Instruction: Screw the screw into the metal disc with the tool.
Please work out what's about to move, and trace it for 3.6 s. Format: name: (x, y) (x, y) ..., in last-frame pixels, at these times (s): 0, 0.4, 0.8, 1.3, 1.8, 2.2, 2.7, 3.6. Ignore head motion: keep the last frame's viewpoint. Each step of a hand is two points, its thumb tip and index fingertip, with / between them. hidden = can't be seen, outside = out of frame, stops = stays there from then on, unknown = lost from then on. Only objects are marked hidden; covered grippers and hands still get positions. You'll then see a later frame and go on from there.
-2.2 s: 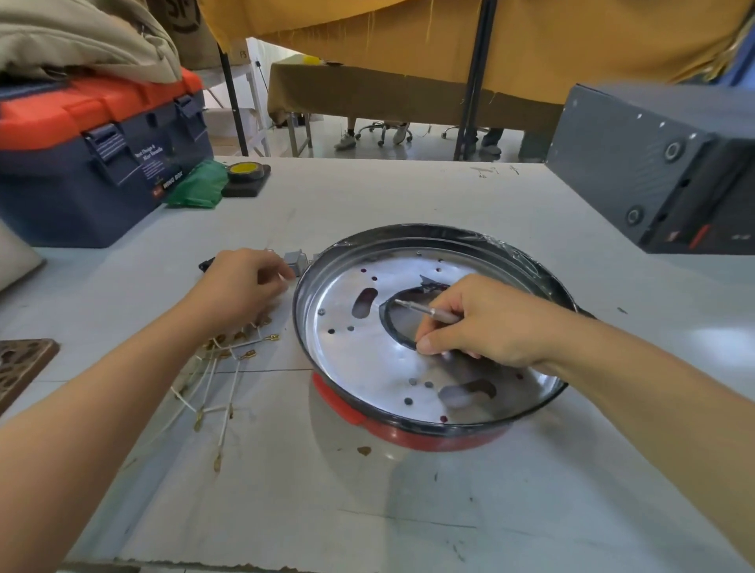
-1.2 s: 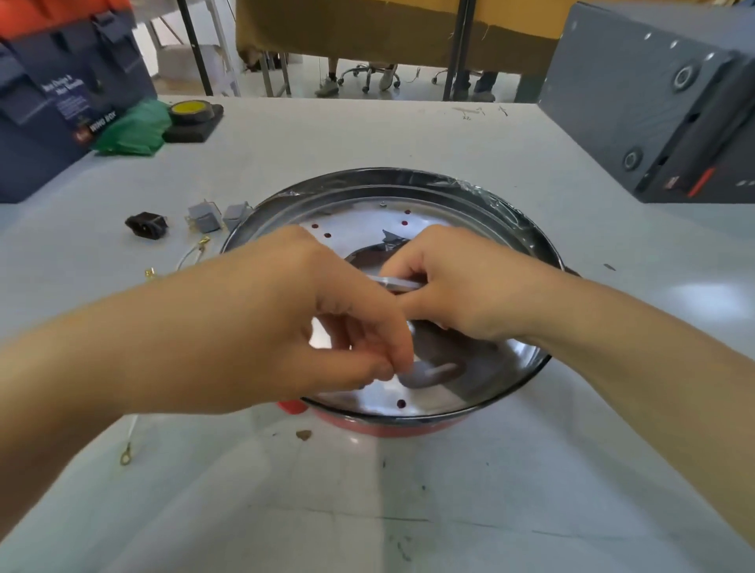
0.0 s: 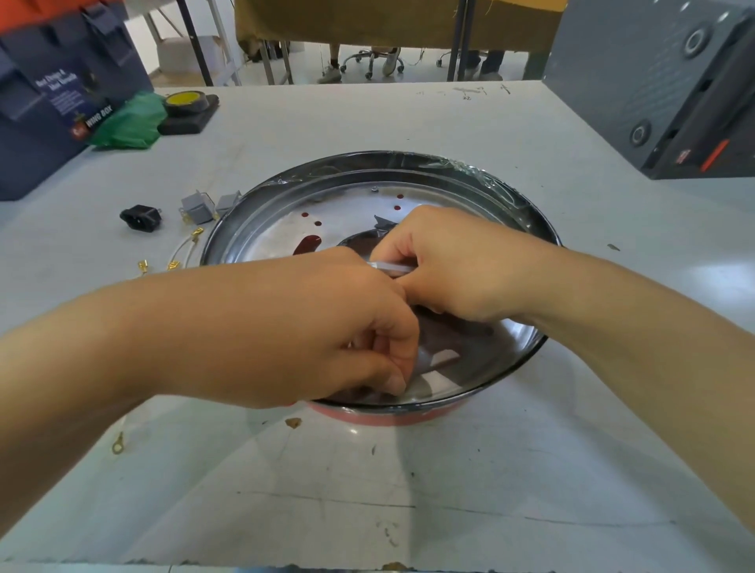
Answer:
slim silver screwdriver: (393, 268) (388, 267) (387, 268) (385, 268) (400, 209) (484, 159) (435, 278) (429, 298)
left hand: (419, 380)/(413, 386) (422, 389)/(409, 392) (418, 389)/(411, 400) (417, 395)/(407, 398) (405, 394)/(417, 388) (410, 390)/(407, 387) (407, 387)/(404, 386) (396, 386)/(398, 383)
right hand: (376, 298)/(409, 325) (371, 298)/(396, 311) (373, 301)/(409, 311) (374, 299)/(407, 311) (408, 220)/(390, 204) (535, 168)/(391, 171) (405, 304)/(410, 321) (398, 340)/(402, 344)

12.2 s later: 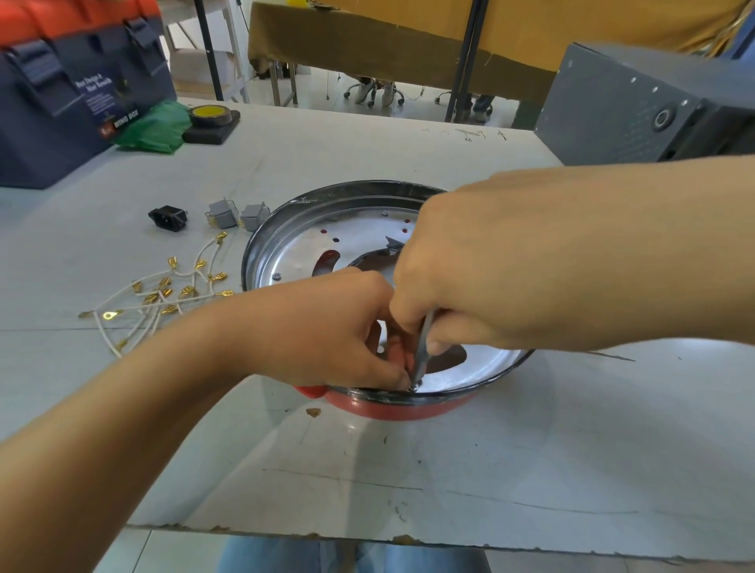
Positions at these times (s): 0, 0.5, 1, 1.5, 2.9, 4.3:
perforated metal disc on red base: (393, 293) (393, 293) (393, 293) (393, 293) (406, 294) (416, 297)
slim silver screwdriver: (425, 337) (434, 332) (442, 328) (467, 204) (382, 279) (411, 288)
small silver screw: (414, 389) (412, 389) (411, 386) (299, 271) stops
left hand: (417, 373)/(414, 359) (422, 376)/(416, 349) (414, 374)/(418, 378) (466, 347)/(432, 324) (415, 419)/(367, 368) (412, 417)/(413, 380)

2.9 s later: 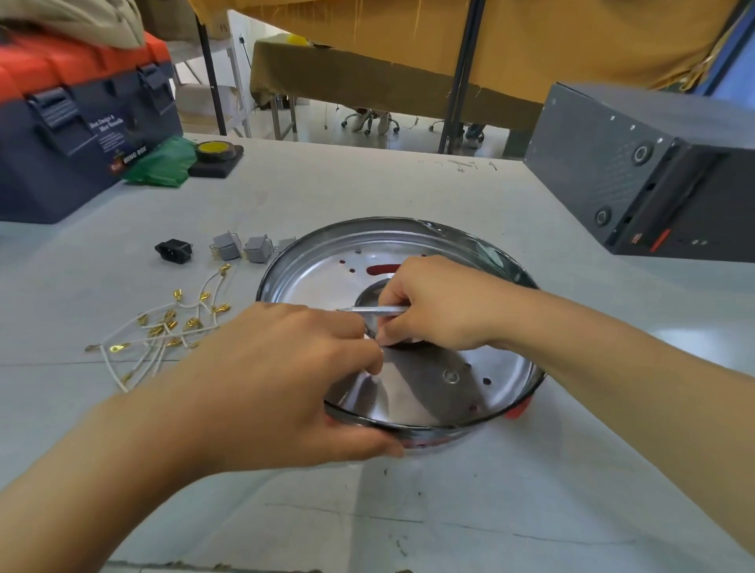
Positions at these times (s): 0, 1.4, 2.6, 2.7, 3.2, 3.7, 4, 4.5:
perforated metal disc on red base: (403, 327) (413, 329) (414, 328) (412, 327) (410, 328) (410, 328) (416, 316) (421, 319)
slim silver screwdriver: (380, 311) (408, 319) (402, 323) (397, 321) (387, 325) (382, 315) (379, 308) (378, 303)
left hand: (413, 453)/(367, 400) (412, 449)/(411, 411) (411, 432)/(391, 380) (403, 433)/(384, 384) (395, 431)/(385, 382) (394, 439)/(391, 389) (361, 388)/(346, 284) (338, 355)/(358, 332)
right hand: (371, 333)/(383, 337) (403, 349)/(433, 350) (393, 355)/(421, 353) (390, 353)/(417, 349) (376, 351)/(394, 365) (375, 350)/(386, 359) (373, 327)/(404, 335) (360, 317)/(402, 333)

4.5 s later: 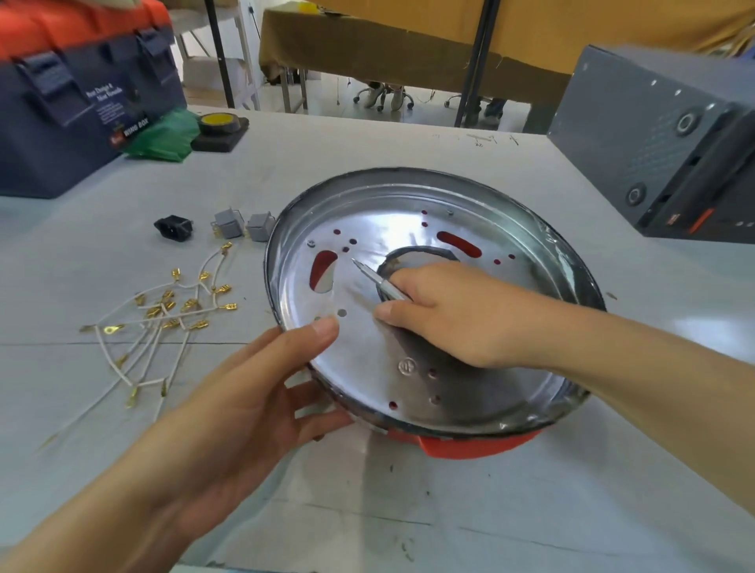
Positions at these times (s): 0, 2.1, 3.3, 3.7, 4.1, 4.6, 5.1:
slim silver screwdriver: (387, 286) (388, 293) (383, 301) (415, 249) (446, 260) (444, 275) (445, 274)
small silver screw: hidden hidden hidden hidden (404, 374) (396, 405) (396, 406)
left hand: (339, 345)/(364, 317) (368, 340)/(371, 374) (257, 252)/(254, 265) (285, 203)/(287, 211) (403, 372)/(420, 368) (402, 399)/(409, 400) (407, 407)/(410, 405)
right hand: (367, 302)/(412, 319) (371, 308)/(414, 327) (370, 308)/(418, 326) (395, 253)/(428, 283) (427, 270)/(460, 299) (421, 286)/(457, 316) (421, 287)/(453, 322)

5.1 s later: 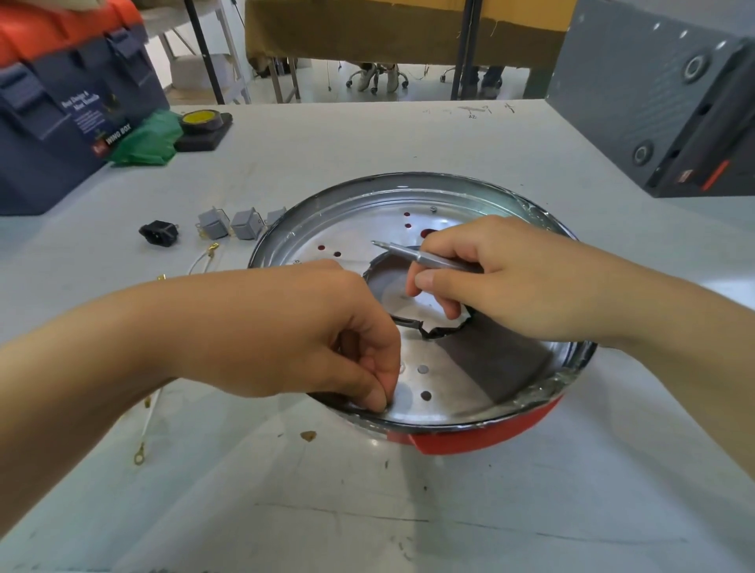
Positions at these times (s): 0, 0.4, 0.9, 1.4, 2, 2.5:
slim silver screwdriver: (427, 258) (424, 265) (448, 254) (427, 291) (416, 307) (408, 317)
right hand: (404, 273)/(438, 309) (401, 281)/(439, 316) (441, 285)/(399, 279) (398, 302)/(395, 343) (386, 325)/(382, 359) (377, 335)/(370, 372)

